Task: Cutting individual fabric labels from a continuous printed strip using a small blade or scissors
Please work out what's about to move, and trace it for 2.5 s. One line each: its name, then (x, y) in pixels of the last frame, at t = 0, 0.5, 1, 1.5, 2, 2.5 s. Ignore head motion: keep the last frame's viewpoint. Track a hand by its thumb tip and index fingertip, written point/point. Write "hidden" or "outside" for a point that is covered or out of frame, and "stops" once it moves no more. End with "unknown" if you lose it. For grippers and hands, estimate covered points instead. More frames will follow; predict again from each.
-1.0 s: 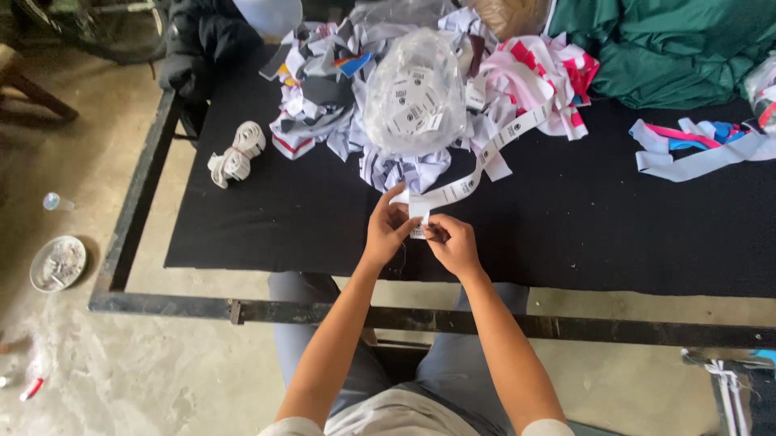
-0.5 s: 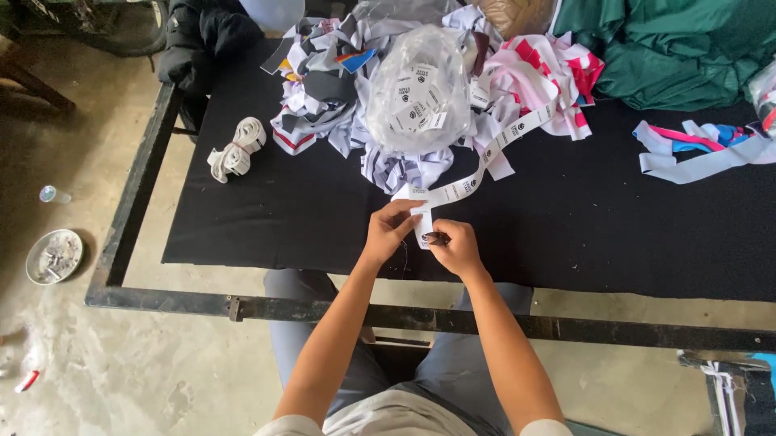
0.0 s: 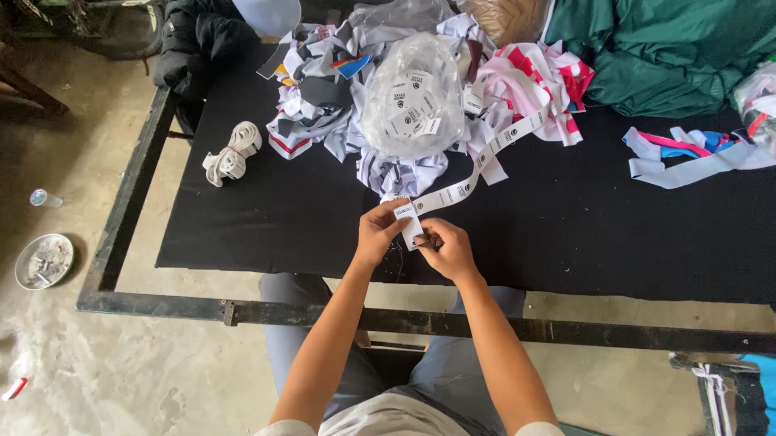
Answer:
small black thread snips: (428, 241) (433, 223) (441, 218) (436, 217) (433, 223) (447, 215)
right hand: (417, 241)/(420, 232) (437, 226)/(428, 216) (441, 218)/(433, 214) (433, 220)/(435, 215) (433, 221)/(433, 219) (442, 216)/(443, 211)

